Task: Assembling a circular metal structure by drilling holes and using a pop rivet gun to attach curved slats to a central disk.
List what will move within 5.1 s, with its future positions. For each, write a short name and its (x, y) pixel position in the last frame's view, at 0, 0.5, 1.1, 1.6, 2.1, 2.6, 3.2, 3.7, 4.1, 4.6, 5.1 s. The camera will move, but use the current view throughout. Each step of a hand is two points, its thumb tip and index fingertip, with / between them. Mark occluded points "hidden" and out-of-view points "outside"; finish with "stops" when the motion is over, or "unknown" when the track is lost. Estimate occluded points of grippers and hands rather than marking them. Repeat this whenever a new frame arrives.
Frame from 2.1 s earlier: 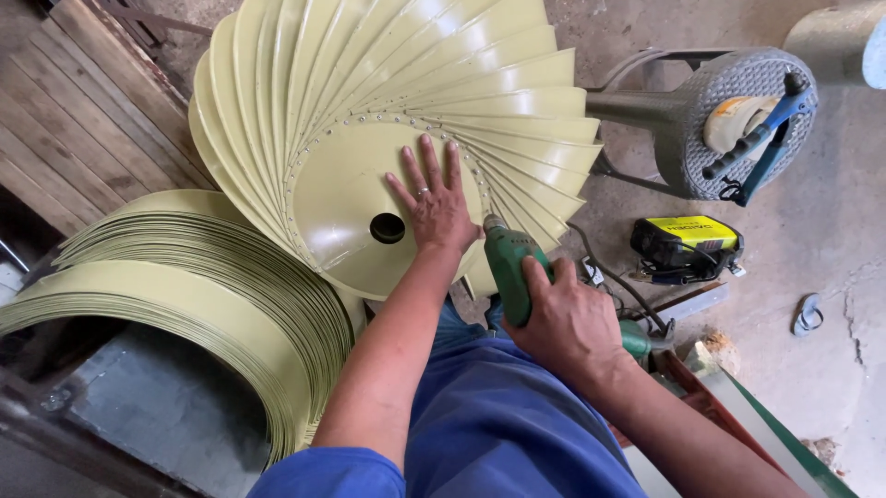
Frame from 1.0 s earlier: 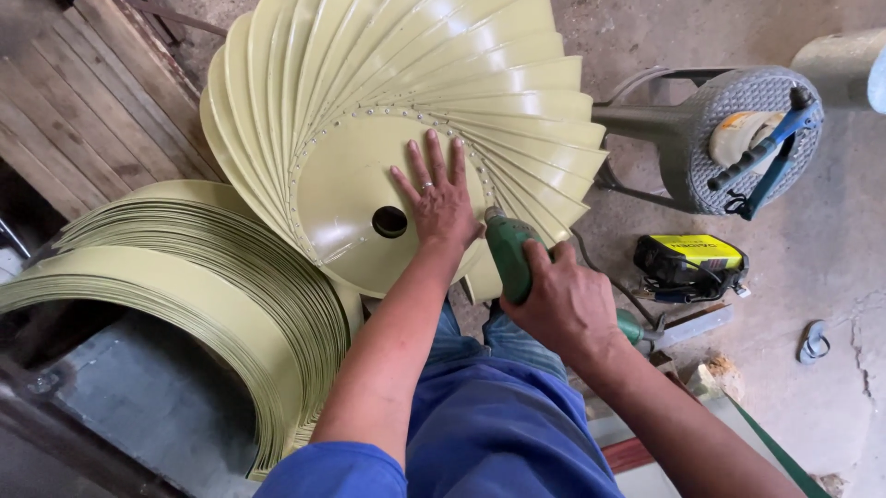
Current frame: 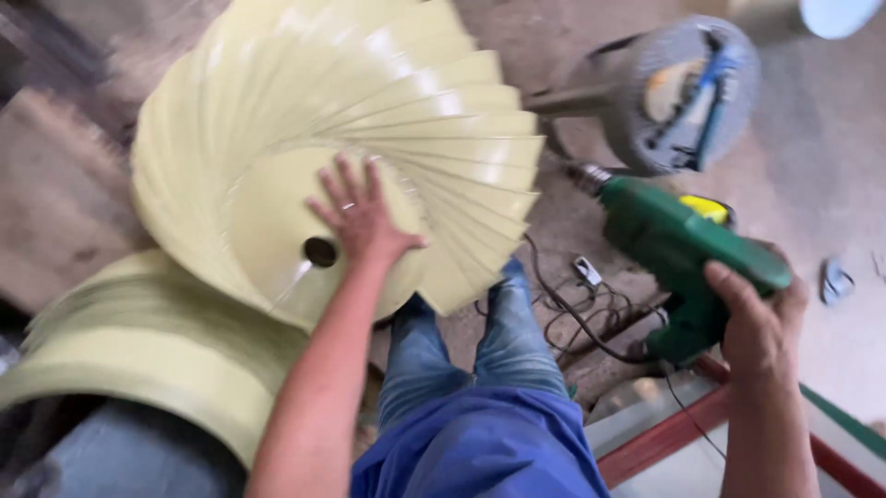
green electric drill: (678, 249) (771, 184) (723, 136) (742, 113) stops
blue pop rivet gun: (703, 100) (703, 100) (703, 100) (728, 92) (637, 183) (479, 235) (439, 235) (448, 249) (455, 260) (447, 255) (451, 254)
left hand: (429, 243)/(365, 156) (422, 250)/(350, 153) (419, 263)/(346, 167) (441, 254)/(370, 162) (437, 247)/(370, 152) (416, 258)/(367, 159) (410, 258)/(363, 161) (429, 217)/(382, 167) (429, 220)/(388, 171) (433, 230)/(387, 173) (435, 228)/(383, 169)
right hand: (710, 275)/(724, 253) (838, 173)/(795, 164) (776, 124)/(743, 143) (708, 90)/(777, 85) (617, 185)/(644, 153) (469, 248)/(490, 206) (447, 257)/(462, 241) (436, 239)/(444, 234) (457, 303)/(458, 282) (456, 289)/(470, 266) (445, 293)/(454, 279)

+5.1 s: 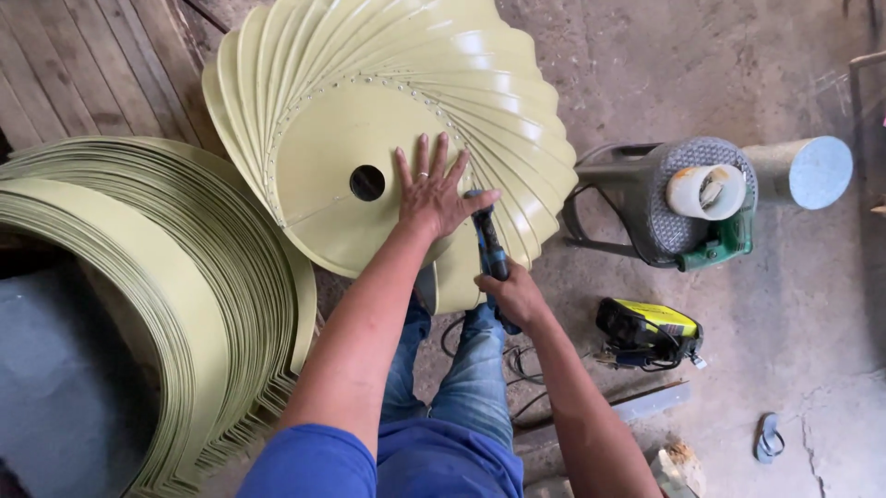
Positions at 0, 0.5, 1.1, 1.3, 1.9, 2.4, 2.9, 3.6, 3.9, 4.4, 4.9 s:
blue pop rivet gun: (490, 249) (497, 244) (497, 240) (497, 245) (496, 243) (497, 243) (502, 252) (545, 262) (642, 335) (750, 228) (745, 190)
left hand: (501, 203)/(463, 148) (498, 193)/(466, 148) (486, 187)/(470, 157) (490, 193)/(473, 161) (492, 185)/(463, 138) (499, 193)/(458, 141) (495, 187)/(463, 139) (476, 192)/(473, 151) (488, 200)/(477, 153) (480, 201)/(471, 160) (471, 204)/(463, 163)
right hand: (476, 281)/(483, 275) (491, 267)/(513, 248) (499, 271)/(517, 261) (494, 284)/(508, 242) (486, 269)/(503, 268) (491, 272)/(511, 266) (495, 276)/(515, 241) (536, 260)/(542, 257) (637, 325)/(635, 330) (738, 229)/(746, 228) (716, 201)/(747, 197)

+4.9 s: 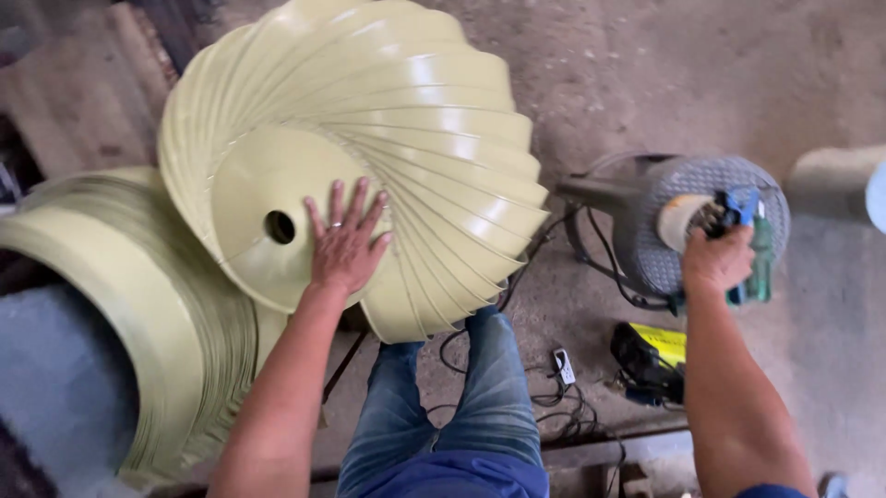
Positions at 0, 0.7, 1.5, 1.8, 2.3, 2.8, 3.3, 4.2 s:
blue pop rivet gun: (731, 221) (718, 248) stops
round metal turbine assembly with central disk: (325, 180) (310, 191) (339, 187) (323, 192) (315, 194) (336, 197) (346, 194) (326, 181)
left hand: (389, 233)/(381, 190) (309, 220)/(308, 230) (279, 271)/(295, 250) (244, 273)/(268, 251) (177, 215)/(202, 239) (201, 244)/(235, 261) (232, 266)/(264, 268) (202, 247)/(236, 243)
right hand: (698, 230)/(735, 229) (443, 214)/(473, 193) (406, 150)/(442, 153) (387, 161)/(427, 148) (381, 172)/(415, 169) (393, 148)/(434, 137) (386, 128)/(422, 105) (373, 118)/(397, 76)

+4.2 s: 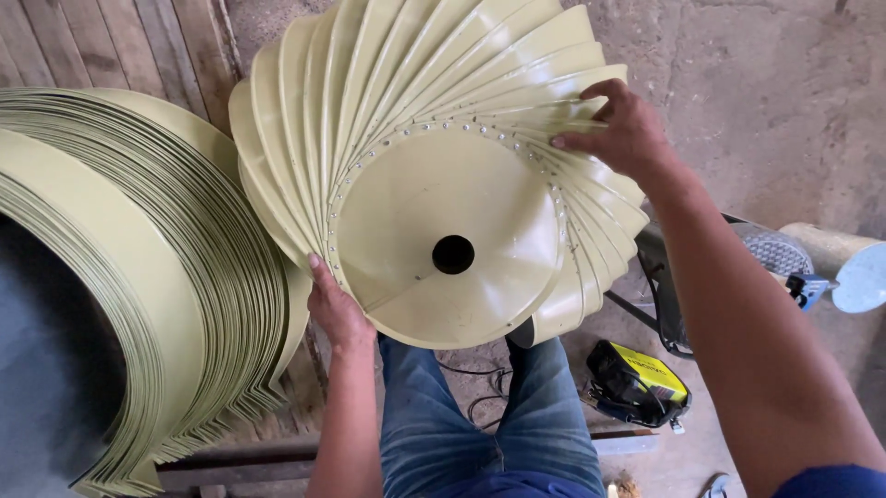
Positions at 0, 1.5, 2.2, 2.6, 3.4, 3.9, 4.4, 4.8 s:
curved pale yellow metal slat: hidden hidden hidden hidden (114, 283) (82, 227) (371, 299) (577, 398)
left hand: (310, 259)/(328, 246) (301, 267)/(318, 257) (307, 267)/(318, 258) (228, 327)/(174, 326) (202, 338)/(149, 335) (191, 342)/(192, 343) outside outside/(519, 480)
right hand: (557, 145)/(587, 99) (634, 343)/(633, 339) (584, 345)/(588, 336) (549, 381)/(552, 374) (500, 409)/(503, 402) (520, 419)/(522, 414) outside/(466, 432) (559, 487)/(534, 448)

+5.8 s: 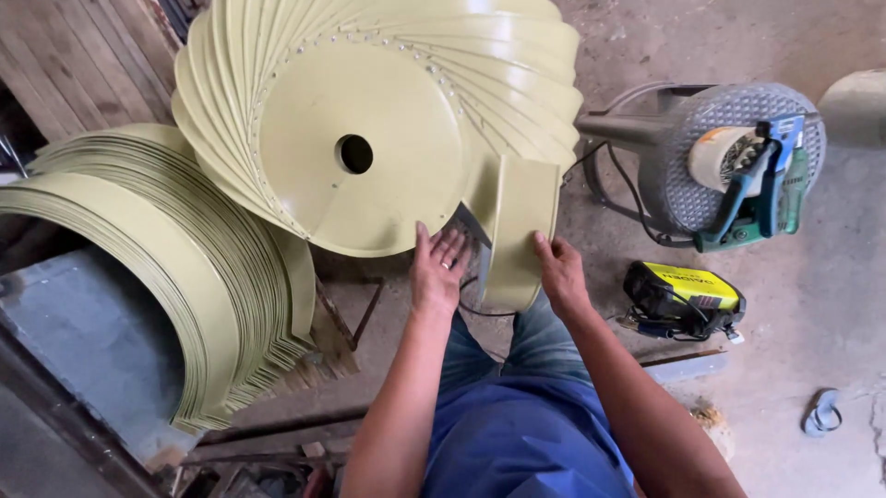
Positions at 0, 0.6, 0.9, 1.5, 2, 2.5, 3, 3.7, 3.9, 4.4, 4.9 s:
round metal turbine assembly with central disk: (371, 122) (368, 109) (384, 91) (372, 132) (360, 136) (355, 145) (359, 150) (362, 142) (361, 134) stops
curved pale yellow metal slat: (523, 228) (509, 218) (518, 213) (483, 215) (520, 207) (531, 219) (515, 227) (479, 217) (478, 214) stops
left hand: (423, 227)/(446, 232) (477, 175)/(447, 155) (507, 158)/(486, 145) (415, 230)/(430, 227) (414, 222)/(430, 220) (408, 223)/(424, 217) (411, 224)/(425, 221) (414, 226)/(419, 221) (414, 224)/(418, 219) (419, 225)/(413, 220) (422, 224)/(424, 224)
right hand: (538, 236)/(531, 243) (521, 230)/(521, 231) (528, 231)/(529, 230) (493, 227)/(507, 184) (532, 223)/(556, 183) (541, 237)/(571, 200) (526, 242)/(551, 205) (493, 227)/(504, 185) (490, 223)/(500, 181) (480, 208)/(489, 166) (478, 206)/(486, 162)

